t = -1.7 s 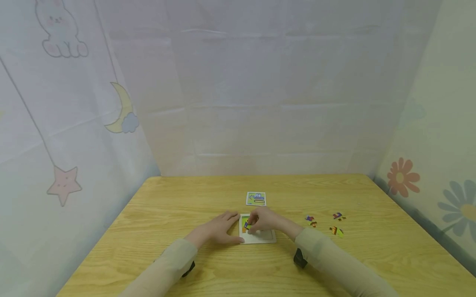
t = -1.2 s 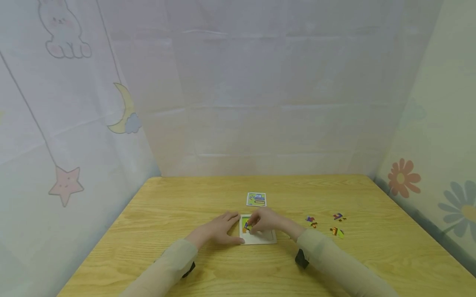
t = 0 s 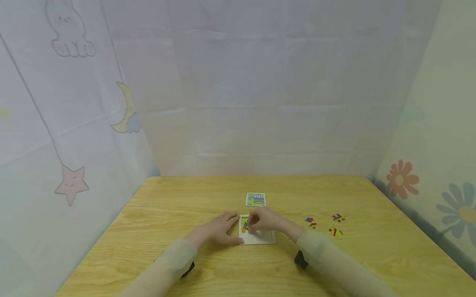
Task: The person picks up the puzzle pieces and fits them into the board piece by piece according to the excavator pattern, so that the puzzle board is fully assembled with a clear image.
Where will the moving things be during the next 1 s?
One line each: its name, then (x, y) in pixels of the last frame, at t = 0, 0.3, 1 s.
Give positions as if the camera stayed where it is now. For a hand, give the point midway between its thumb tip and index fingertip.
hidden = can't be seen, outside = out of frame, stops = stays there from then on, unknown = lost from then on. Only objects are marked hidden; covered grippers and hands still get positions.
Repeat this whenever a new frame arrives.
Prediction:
right hand: (243, 229) (245, 225) (263, 211)

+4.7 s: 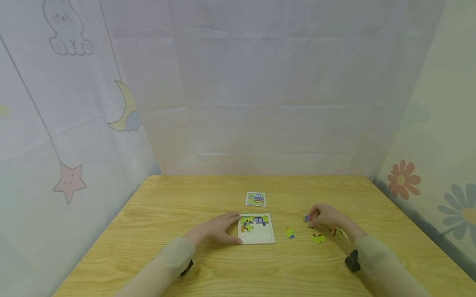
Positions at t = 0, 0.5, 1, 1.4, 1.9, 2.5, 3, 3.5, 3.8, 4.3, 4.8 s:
purple, red and green puzzle piece: (307, 221) (306, 219) (299, 217) (291, 216) (279, 215) (268, 216) (261, 219) (258, 222) (257, 224) stops
right hand: (302, 221) (300, 217) (294, 215) (285, 214) (273, 212) (264, 214) (257, 216) (254, 219) (253, 222) stops

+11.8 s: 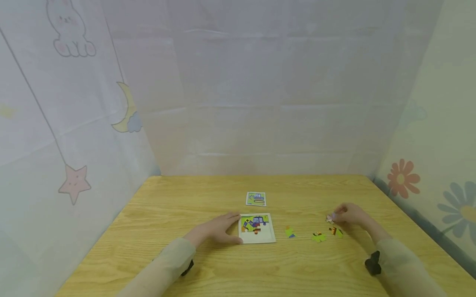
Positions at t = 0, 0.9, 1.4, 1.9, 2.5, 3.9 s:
purple, yellow and red puzzle piece: (332, 218) (316, 211) (304, 207) (293, 207) (281, 208) (263, 224)
right hand: (328, 216) (312, 210) (302, 207) (291, 208) (279, 209) (261, 222)

